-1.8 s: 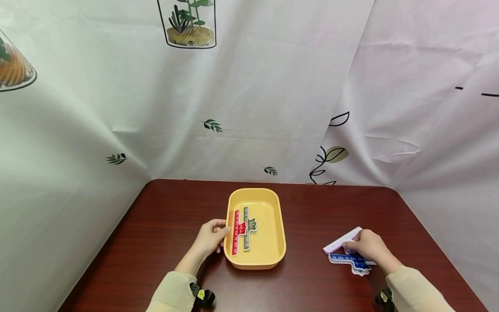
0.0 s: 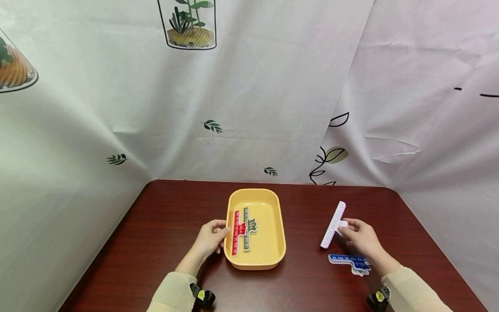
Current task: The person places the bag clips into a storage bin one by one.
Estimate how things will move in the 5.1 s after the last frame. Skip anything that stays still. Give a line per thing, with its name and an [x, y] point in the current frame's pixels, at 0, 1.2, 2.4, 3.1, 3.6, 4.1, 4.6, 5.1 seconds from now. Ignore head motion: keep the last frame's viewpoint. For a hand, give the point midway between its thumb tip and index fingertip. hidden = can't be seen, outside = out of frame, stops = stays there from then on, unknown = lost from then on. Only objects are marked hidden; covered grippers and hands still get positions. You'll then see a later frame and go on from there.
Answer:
pale lavender bag clip: [334, 224] [327, 226] [320, 223] [315, 223] [314, 223] [311, 224] [308, 223] [305, 223]
right hand: [340, 227] [334, 226] [327, 224] [321, 224] [320, 224] [317, 224] [314, 223] [311, 223]

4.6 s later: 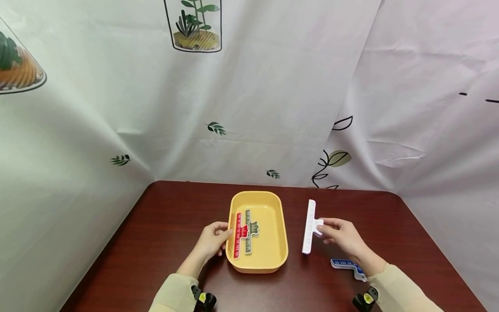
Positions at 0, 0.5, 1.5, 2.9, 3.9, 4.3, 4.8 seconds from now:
pale lavender bag clip: [310, 226] [308, 226] [301, 227] [287, 227] [277, 228] [273, 226] [270, 226]
right hand: [317, 226] [314, 226] [305, 226] [290, 223] [278, 223] [274, 221] [269, 221]

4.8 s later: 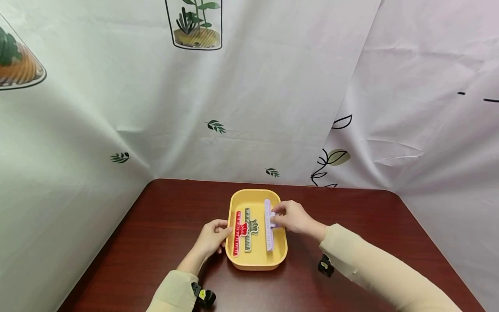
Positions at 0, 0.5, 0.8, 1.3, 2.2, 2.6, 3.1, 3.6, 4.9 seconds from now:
pale lavender bag clip: [270, 224] [267, 225] [265, 226] [263, 229] [259, 233] [257, 233] [256, 234] [256, 235] [259, 238]
right hand: [268, 219] [265, 221] [263, 222] [260, 226] [261, 232] [262, 233] [262, 235] [259, 240] [258, 236]

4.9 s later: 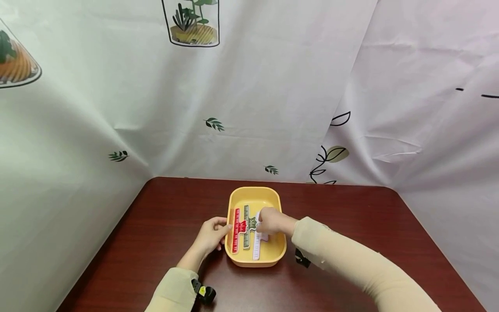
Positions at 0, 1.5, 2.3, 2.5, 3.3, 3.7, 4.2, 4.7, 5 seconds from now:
right hand: [257, 234] [260, 219] [268, 221] [271, 222] [277, 227] [282, 230] [292, 229] [306, 235] [314, 240]

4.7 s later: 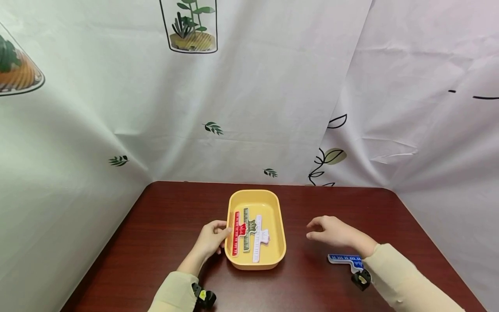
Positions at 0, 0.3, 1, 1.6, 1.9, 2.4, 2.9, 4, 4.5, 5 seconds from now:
blue bag clip: [353, 261] [353, 261] [353, 261] [353, 261] [353, 261] [353, 261] [354, 264] [345, 257] [342, 251] [338, 251]
right hand: [305, 236] [313, 241] [329, 251] [346, 262] [352, 263] [360, 269] [362, 271] [352, 267] [347, 256] [343, 253]

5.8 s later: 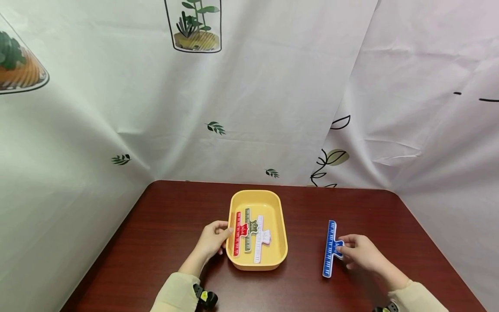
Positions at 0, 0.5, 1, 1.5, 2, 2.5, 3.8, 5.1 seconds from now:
blue bag clip: [331, 249] [324, 244] [319, 241] [314, 239] [305, 237] [296, 233] [278, 232] hidden
right hand: [338, 249] [330, 245] [325, 242] [319, 240] [308, 237] [300, 232] [274, 226] unknown

